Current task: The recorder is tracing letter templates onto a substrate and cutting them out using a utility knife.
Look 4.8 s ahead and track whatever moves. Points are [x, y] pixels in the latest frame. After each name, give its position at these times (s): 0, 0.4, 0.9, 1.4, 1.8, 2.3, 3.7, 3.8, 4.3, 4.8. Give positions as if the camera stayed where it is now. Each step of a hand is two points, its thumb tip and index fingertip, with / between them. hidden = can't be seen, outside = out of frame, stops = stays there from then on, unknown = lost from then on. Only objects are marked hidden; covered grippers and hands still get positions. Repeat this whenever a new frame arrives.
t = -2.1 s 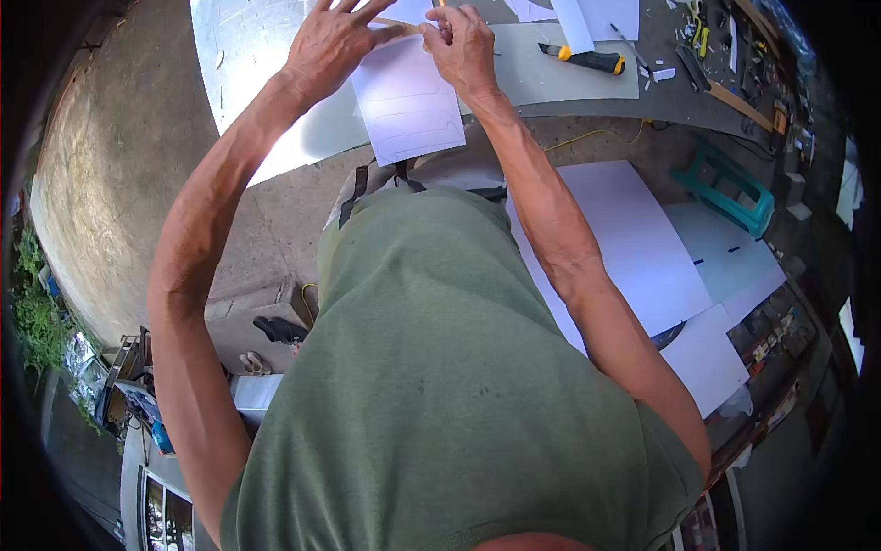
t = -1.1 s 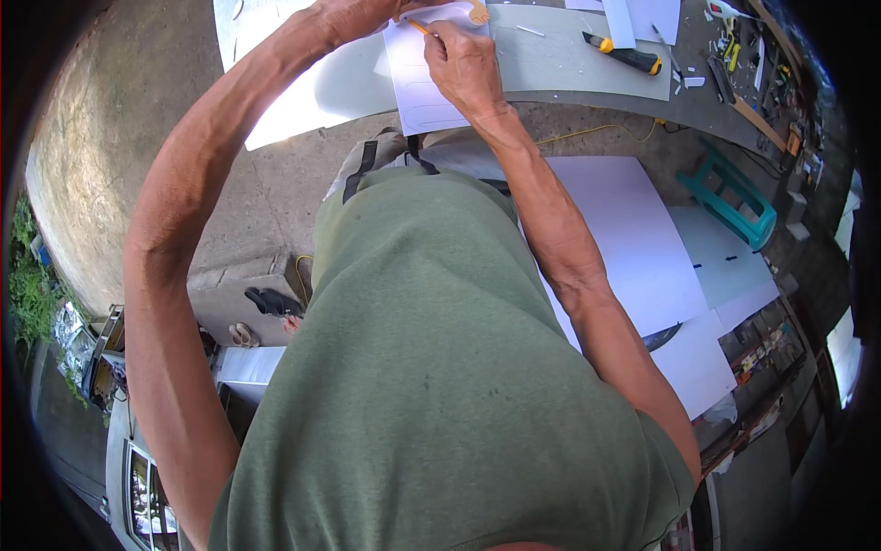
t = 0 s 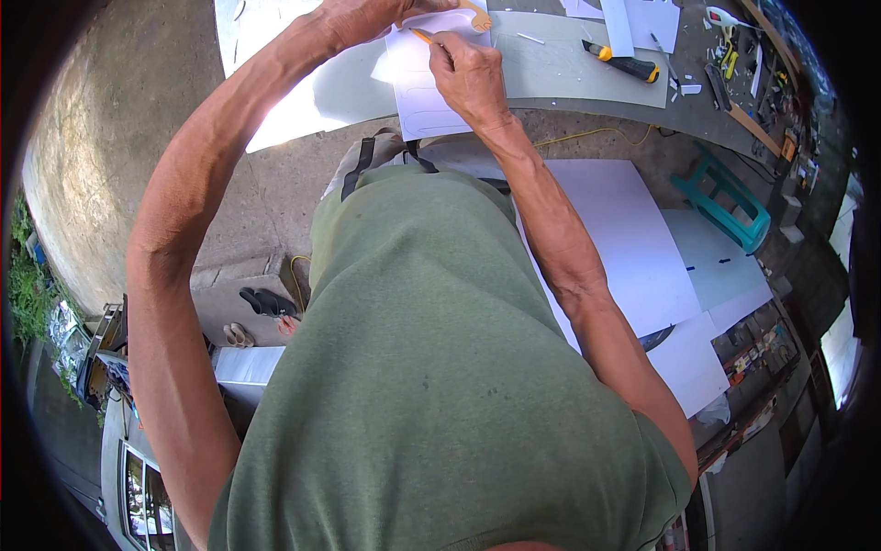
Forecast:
yellow pencil: [423, 36] [430, 34] [445, 25] [465, 28] [502, 47] [458, 32] [473, 27] stops
right hand: [436, 45]/[436, 42] [442, 46]/[444, 42] [447, 38]/[454, 41] [467, 37]/[473, 39] [521, 58]/[512, 45] [479, 62]/[462, 44] [457, 56]/[457, 43] [459, 47]/[457, 36] [460, 52]/[456, 44] [448, 56]/[447, 45]

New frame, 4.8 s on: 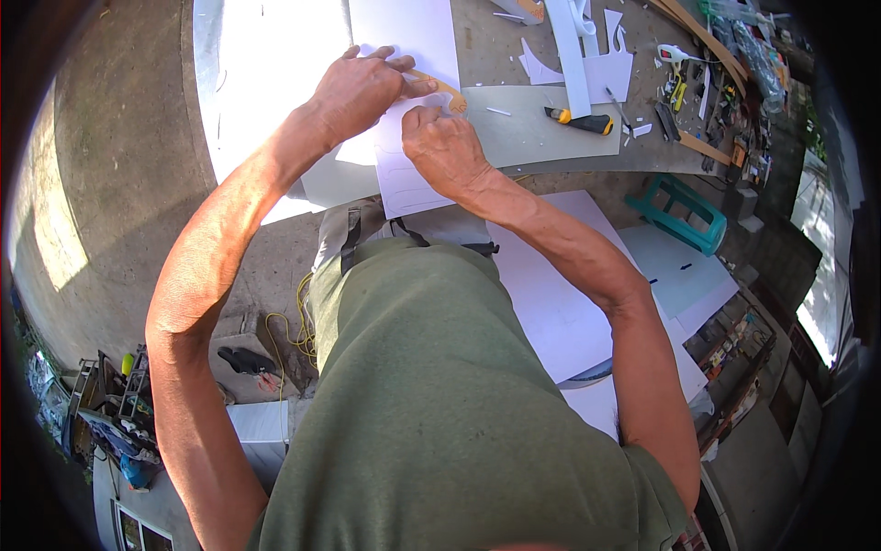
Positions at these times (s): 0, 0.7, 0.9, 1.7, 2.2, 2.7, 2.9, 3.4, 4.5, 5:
yellow pencil: [443, 108] [442, 114] [442, 111] [447, 127] [437, 124] [493, 140] [501, 103] hidden hidden hidden
tan and white script letter y: [431, 83] [431, 84] [432, 84] [432, 83] [433, 85] [430, 81] [424, 81] [406, 84] [493, 19] [501, 21]
long white sheet with traced outlines: [416, 48] [416, 48] [416, 48] [416, 48] [416, 48] [416, 48] [416, 48] [416, 48] [400, 71] [392, 82]
long narrow white strip: [567, 41] [567, 41] [567, 41] [567, 41] [567, 41] [567, 41] [567, 41] [567, 41] [567, 41] outside
left hand: [397, 96]/[426, 86] [387, 92]/[429, 86] [388, 93]/[428, 87] [379, 87]/[430, 83] [382, 89]/[431, 85] [386, 93]/[430, 84] [381, 88]/[433, 76] [341, 157]/[330, 151] [395, 204]/[396, 202] [385, 214]/[389, 218]
right hand: [424, 135]/[423, 125] [446, 148]/[443, 128] [445, 142]/[438, 126] [453, 153]/[452, 141] [448, 156]/[442, 136] [509, 112]/[500, 106] [481, 96]/[483, 90] [437, 94]/[454, 85] [516, 39]/[520, 38] [520, 33]/[536, 29]

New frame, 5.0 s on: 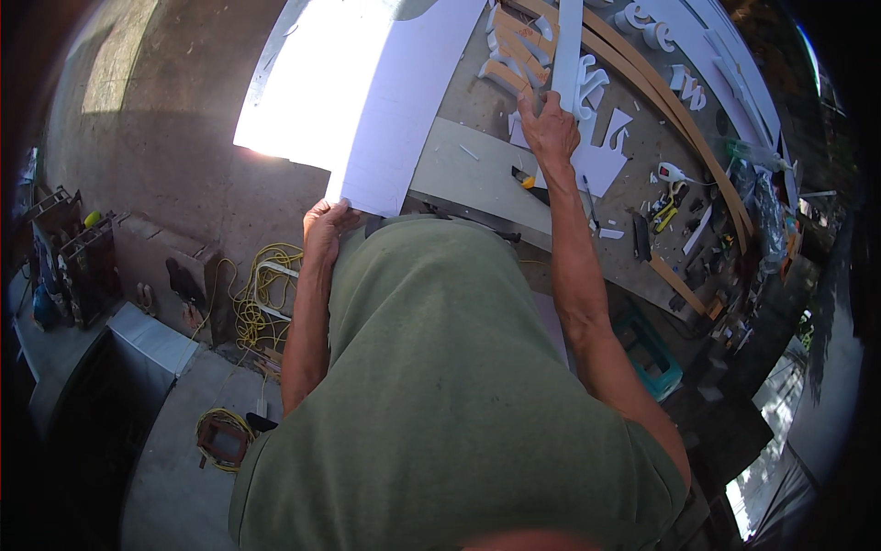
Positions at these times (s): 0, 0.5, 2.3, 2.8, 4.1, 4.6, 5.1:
yellow pencil: hidden hidden [549, 165] [539, 174] hidden hidden [567, 150]
tan and white script letter y: [591, 85] [591, 85] [591, 85] [591, 85] [598, 104] [590, 108] [588, 119]
long white sheet with traced outlines: [402, 94] [418, 66] [395, 100] [393, 105] [398, 100] [398, 104] [392, 112]
long narrow white strip: [569, 52] [592, 119] [567, 69] [560, 81] stops
left hand: [346, 200]/[348, 204] [347, 199]/[346, 191] [374, 208]/[372, 200] [377, 215]/[374, 206] [386, 230]/[383, 217] [378, 221]/[380, 208] [383, 226]/[386, 218]
right hand: [524, 99]/[543, 103] [530, 190]/[526, 190] [537, 160]/[541, 152] [525, 140]/[519, 141] [610, 133]/[600, 123] [601, 133]/[589, 126] [589, 107]/[552, 120]

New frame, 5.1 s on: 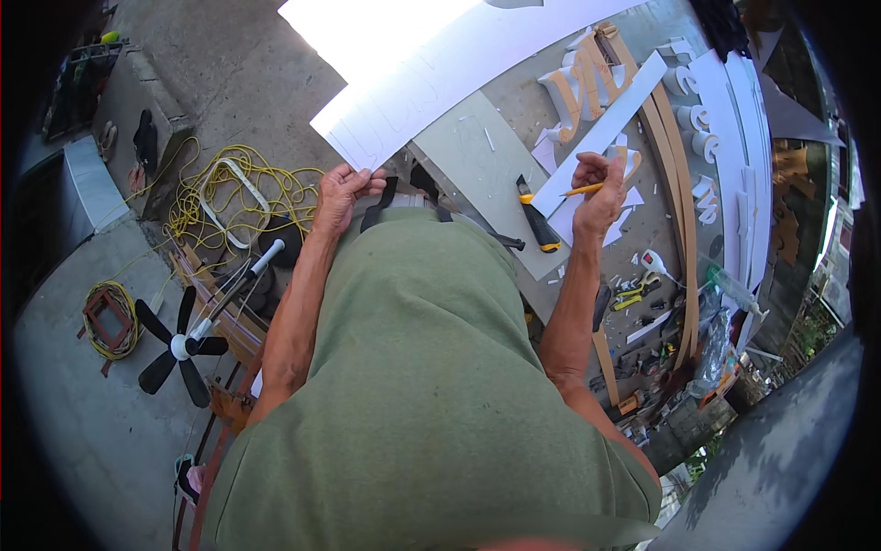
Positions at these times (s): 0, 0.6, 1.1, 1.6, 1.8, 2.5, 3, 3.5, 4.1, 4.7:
yellow pencil: [584, 189] [446, 66] [441, 70] [514, 100] [548, 145] [612, 208] [610, 194] [614, 190] [513, 118] [507, 102]
tan and white script letter y: [626, 168] [626, 168] [626, 168] [626, 168] [626, 168] [618, 173] [621, 171] [623, 172] [497, 82] [449, 59]
long white sheet with traced outlines: [447, 62] [465, 40] [469, 44] [467, 51] [441, 60] [453, 57] [445, 61] [443, 63] [453, 83] [444, 70]
left hand: [366, 169]/[372, 165] [360, 180]/[366, 174] [365, 192]/[370, 183] [320, 165]/[336, 160] [313, 151]/[324, 146] [332, 154]/[334, 141] [337, 161]/[341, 150] [348, 165]/[349, 157] [361, 204]/[360, 195] [306, 152]/[297, 146]
right hand: [626, 161]/[583, 156] [440, 64]/[437, 67] [433, 69]/[431, 70] [509, 84]/[498, 101] [549, 143]/[535, 152] [605, 191]/[611, 199] [601, 180]/[607, 190] [606, 186]/[606, 194] [502, 117]/[510, 124] [486, 92]/[487, 108]

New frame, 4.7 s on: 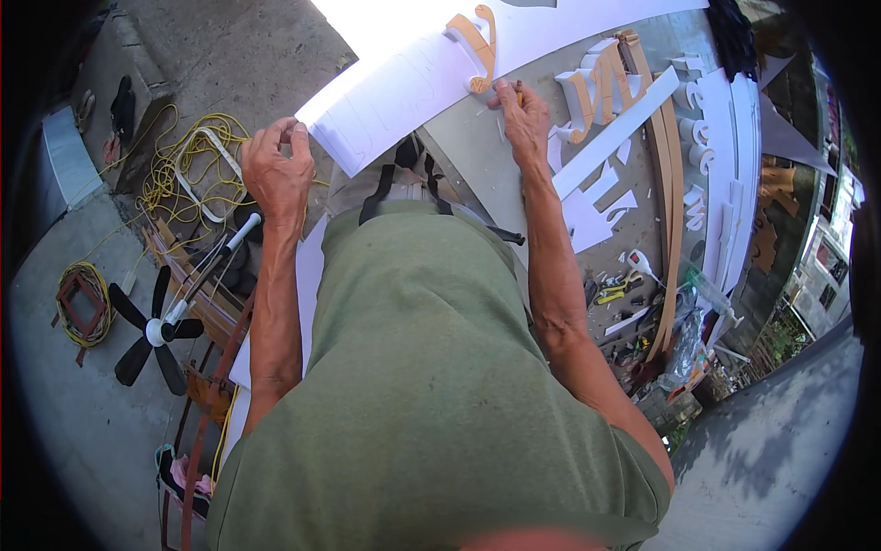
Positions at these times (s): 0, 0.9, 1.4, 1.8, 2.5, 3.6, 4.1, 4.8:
yellow pencil: [519, 94] [610, 129] [614, 102] [602, 98] [633, 118] [508, 134] [497, 107] [482, 73]
tan and white script letter y: [580, 102] [580, 102] [578, 100] [576, 100] [580, 103] [493, 88] [429, 74] [430, 67]
tan and white script letter y: [476, 45] [510, 38] stops
left hand: [302, 129]/[291, 121] [486, 132]/[496, 113] [563, 150]/[559, 126] [559, 142]/[555, 130] [556, 148]/[558, 132] [438, 35]/[439, 32] [410, 73]/[383, 57] [421, 67]/[396, 60]
right hand: [500, 81]/[496, 96] [634, 113]/[597, 116] [594, 98]/[588, 94] [586, 96]/[582, 93] [617, 106]/[607, 97] [495, 119]/[511, 120] [473, 72]/[471, 71] [456, 64]/[463, 61]

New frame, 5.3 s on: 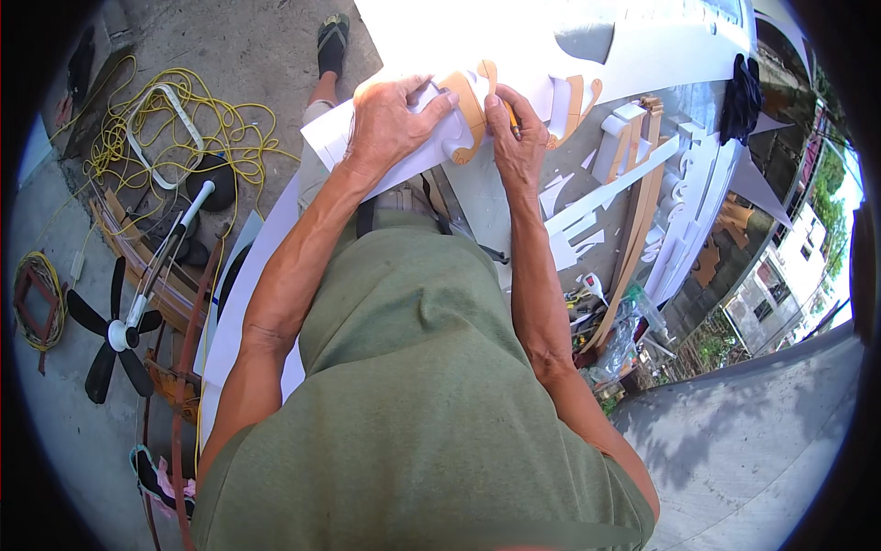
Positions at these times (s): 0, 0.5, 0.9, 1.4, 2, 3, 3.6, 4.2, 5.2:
yellow pencil: [511, 116] [511, 115] [510, 114] [509, 112] [507, 110] [560, 192] [579, 199] [540, 149] [583, 188]
tan and white script letter y: [469, 106] [469, 106] [469, 108] [469, 110] [469, 110] [585, 191] [625, 229] stops
tan and white script letter y: [574, 107] [574, 107] [574, 107] [574, 107] [574, 107] [574, 107] [545, 158] [534, 163] [527, 152]
left hand: [457, 101]/[429, 75] [456, 100]/[429, 75] [455, 100]/[427, 75] [452, 100]/[427, 76] [449, 99]/[428, 74] [518, 74]/[549, 42] [501, 107]/[524, 97] [497, 109]/[521, 100] [486, 105]/[508, 95]

